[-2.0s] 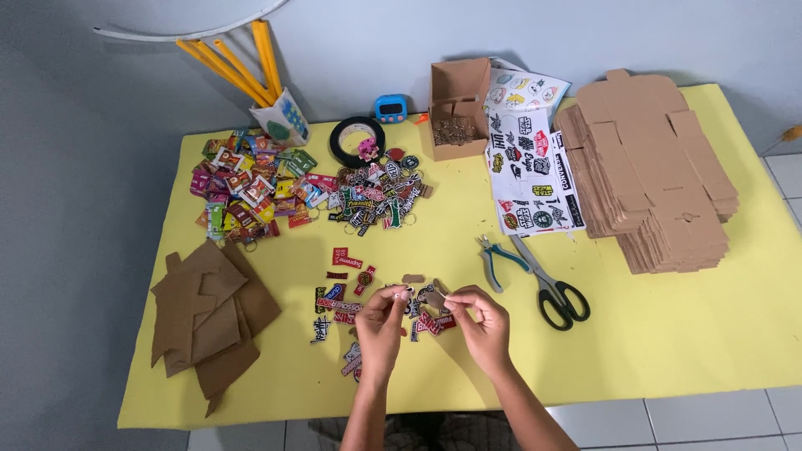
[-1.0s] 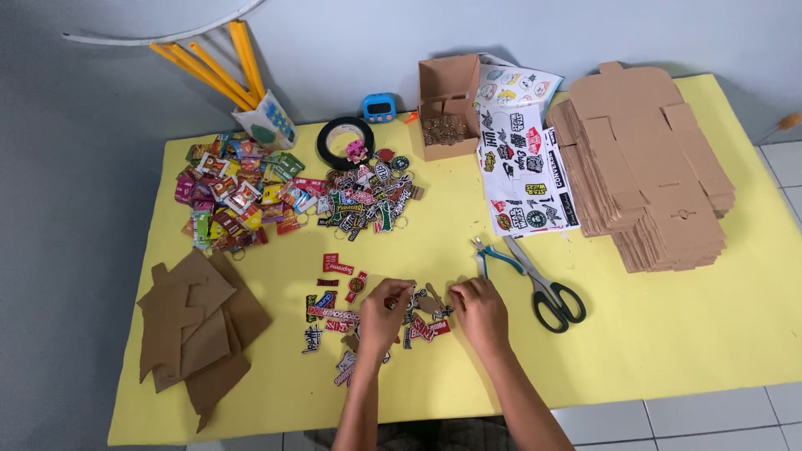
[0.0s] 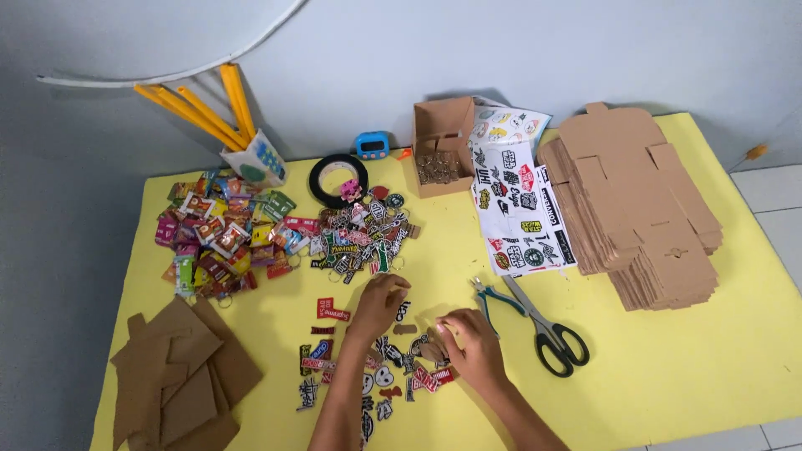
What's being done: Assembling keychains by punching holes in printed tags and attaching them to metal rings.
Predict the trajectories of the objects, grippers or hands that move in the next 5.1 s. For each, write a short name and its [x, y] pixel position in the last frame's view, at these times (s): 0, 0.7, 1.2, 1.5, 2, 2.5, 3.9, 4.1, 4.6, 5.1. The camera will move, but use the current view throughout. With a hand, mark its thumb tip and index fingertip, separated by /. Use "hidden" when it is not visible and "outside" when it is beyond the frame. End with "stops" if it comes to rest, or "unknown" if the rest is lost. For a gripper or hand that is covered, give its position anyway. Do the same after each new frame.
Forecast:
metal key ring with chain: hidden hidden [447, 164] [445, 169] [431, 263] [418, 307] [416, 348] [417, 350] [426, 361] [423, 360]
left hand: [403, 290]/[408, 289] [407, 308]/[412, 297] [409, 310]/[413, 296] [415, 312]/[419, 297] [419, 318]/[420, 311] [429, 326]/[409, 301] [413, 349]/[417, 345] [413, 349]/[418, 347] [421, 354]/[429, 351] [417, 352]/[422, 348]
right hand: [441, 328]/[440, 321] [427, 178]/[440, 194] [451, 160]/[441, 155] [456, 162]/[447, 159] [445, 246]/[431, 244] [431, 298]/[418, 294] [427, 357]/[420, 349] [425, 360]/[421, 354] [431, 357]/[437, 355] [431, 357]/[434, 355]

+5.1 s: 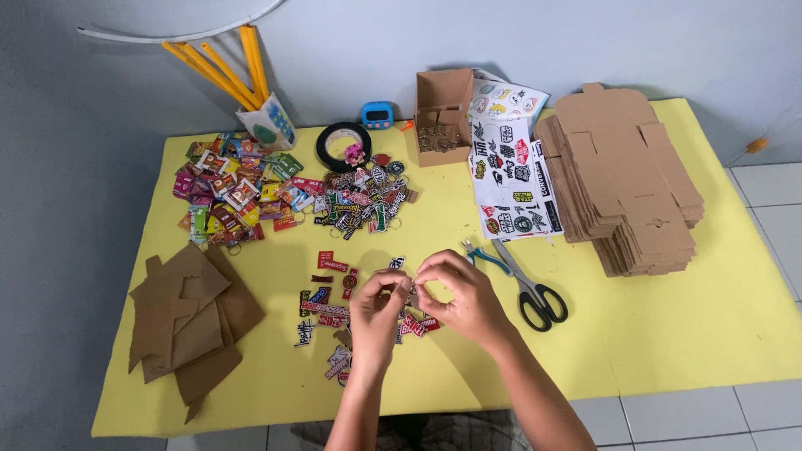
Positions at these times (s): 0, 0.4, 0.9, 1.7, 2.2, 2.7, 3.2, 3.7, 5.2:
pliers with teal and grey handles: [477, 254] [477, 254] [477, 254] [477, 254] [474, 258] [439, 288] [437, 293] [435, 296] [457, 290]
metal key ring with chain: [412, 289] [412, 287] [416, 292] [401, 286] [392, 281] [404, 289] [404, 292] [402, 299] [429, 297]
left hand: [407, 284]/[412, 281] [407, 285]/[415, 286] [410, 291]/[418, 283] [396, 289]/[400, 283] [389, 283]/[395, 280] [400, 288]/[406, 284] [398, 292]/[404, 284] [403, 300]/[392, 290] [398, 276]/[395, 264]
right hand: [420, 286]/[422, 283] [416, 286]/[419, 280] [418, 287]/[423, 283] [442, 271]/[458, 245] [471, 275]/[486, 263] [432, 306]/[437, 270] [431, 307]/[437, 277] [431, 311]/[434, 282] [454, 309]/[453, 279]

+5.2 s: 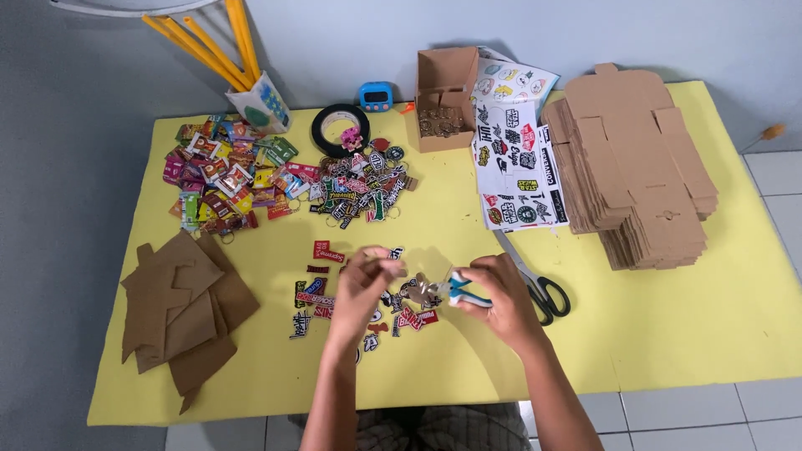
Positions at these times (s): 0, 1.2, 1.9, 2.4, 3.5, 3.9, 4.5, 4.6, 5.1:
white tag with black lettering: [395, 254] [414, 280] [414, 284] [416, 284] [420, 301] hidden hidden hidden [414, 290]
pliers with teal and grey handles: [459, 291] [464, 296] [463, 303] [464, 303] [462, 317] [465, 333] [458, 331] [455, 328] [448, 303]
metal key ring with chain: [429, 291] [436, 292] [436, 295] [437, 296] [432, 313] [424, 336] [426, 336] [423, 334] [423, 297]
left hand: [397, 268]/[394, 256] [425, 285]/[430, 278] [429, 287]/[432, 283] [432, 289]/[434, 283] [422, 296]/[429, 307] [417, 316]/[427, 327] [410, 320]/[422, 333] [408, 316]/[420, 329] [409, 284]/[415, 292]
right hand: [454, 304]/[454, 273] [467, 304]/[458, 301] [474, 302]/[461, 324] [473, 300]/[464, 324] [462, 329]/[456, 312] [460, 342]/[471, 309] [462, 343]/[446, 327] [459, 337]/[442, 333] [442, 315]/[443, 294]

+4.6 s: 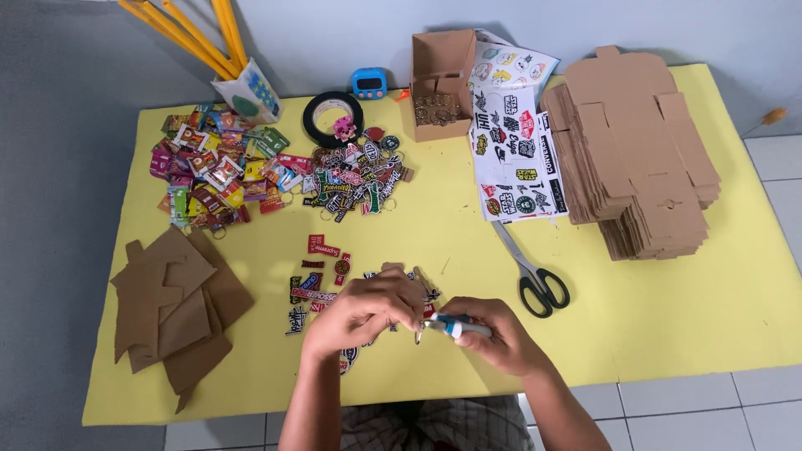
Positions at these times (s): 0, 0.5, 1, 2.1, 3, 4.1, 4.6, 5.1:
white tag with black lettering: hidden [408, 288] [395, 273] [399, 274] [399, 281] [398, 277] stops
pliers with teal and grey handles: [451, 326] [444, 299] [445, 291] [444, 294] [436, 298] [434, 291] stops
metal key ring with chain: [419, 333] [418, 294] [418, 287] [421, 292] [407, 291] [403, 287] stops
left hand: [403, 317]/[415, 329] [403, 281]/[410, 289] [415, 284]/[416, 274] [415, 279]/[417, 278] [406, 281]/[409, 284] [402, 275]/[405, 281] [397, 273]/[399, 277] [397, 270]/[399, 276]
right hand: [456, 336]/[438, 330] [438, 311]/[439, 290] [447, 302]/[444, 295] [449, 300]/[439, 301] [445, 291]/[443, 314] [440, 302]/[435, 295] [434, 300]/[430, 292] [424, 302]/[432, 283]

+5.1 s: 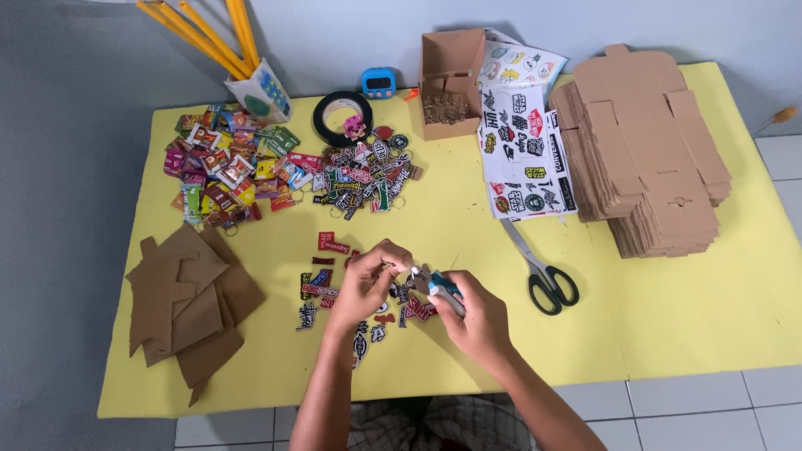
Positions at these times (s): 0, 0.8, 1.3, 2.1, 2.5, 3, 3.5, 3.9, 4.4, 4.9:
white tag with black lettering: [409, 269] [397, 288] [398, 296] [398, 291] [393, 284] [390, 275] [371, 267] [355, 265] [356, 276] [382, 263]
pliers with teal and grey handles: [439, 286] [442, 299] [445, 300] [446, 301] [445, 299] [445, 301] [469, 240] [442, 255] [477, 241] [477, 240]
metal key ring with chain: [414, 278] [407, 294] [411, 302] [416, 302] [417, 296] [426, 300] [445, 228] [435, 239] stops
left hand: [407, 266]/[408, 271] [403, 285]/[403, 286] [403, 295]/[411, 295] [416, 302]/[418, 296] [410, 298]/[413, 287] [403, 280]/[403, 273] [381, 268]/[377, 263] [362, 268]/[349, 254] [367, 279]/[360, 270] [381, 268]/[378, 263]
right hand: [433, 298]/[440, 279] [439, 314]/[448, 274] [447, 315]/[450, 275] [443, 317]/[444, 280] [443, 312]/[445, 288] [454, 314]/[438, 307] [464, 246]/[479, 232] [444, 263]/[450, 244] [470, 250]/[485, 227] [447, 271]/[449, 270]

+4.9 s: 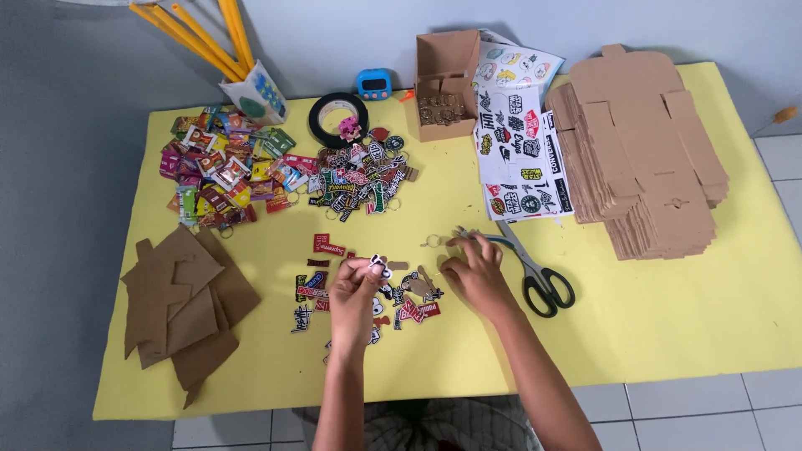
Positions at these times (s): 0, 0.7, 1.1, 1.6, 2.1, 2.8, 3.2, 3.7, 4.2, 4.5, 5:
white tag with black lettering: [378, 264] [402, 271] [406, 269] [402, 276] [401, 285] [399, 291] [398, 292] stops
thin metal needle: [445, 274] hidden hidden [439, 263] [403, 291] [380, 303] [372, 308] [367, 310] [363, 310] [360, 310] [351, 312]
left hand: [377, 270]/[374, 264] [395, 273]/[390, 275] [399, 272]/[393, 276] [406, 277]/[408, 267] [414, 286]/[412, 275] [413, 292]/[410, 285] [411, 292]/[409, 285] [411, 292]/[409, 284] [411, 289]/[408, 281] [410, 289]/[408, 285] [408, 285]/[408, 278]
right hand: [445, 272]/[447, 271] [446, 279]/[446, 273] [443, 274]/[447, 273] [454, 262]/[446, 254] [438, 281]/[431, 273] [437, 284]/[438, 290] [435, 287]/[435, 291] [433, 287]/[433, 295] [430, 287]/[429, 295] [425, 286]/[423, 296] [411, 286]/[411, 294]

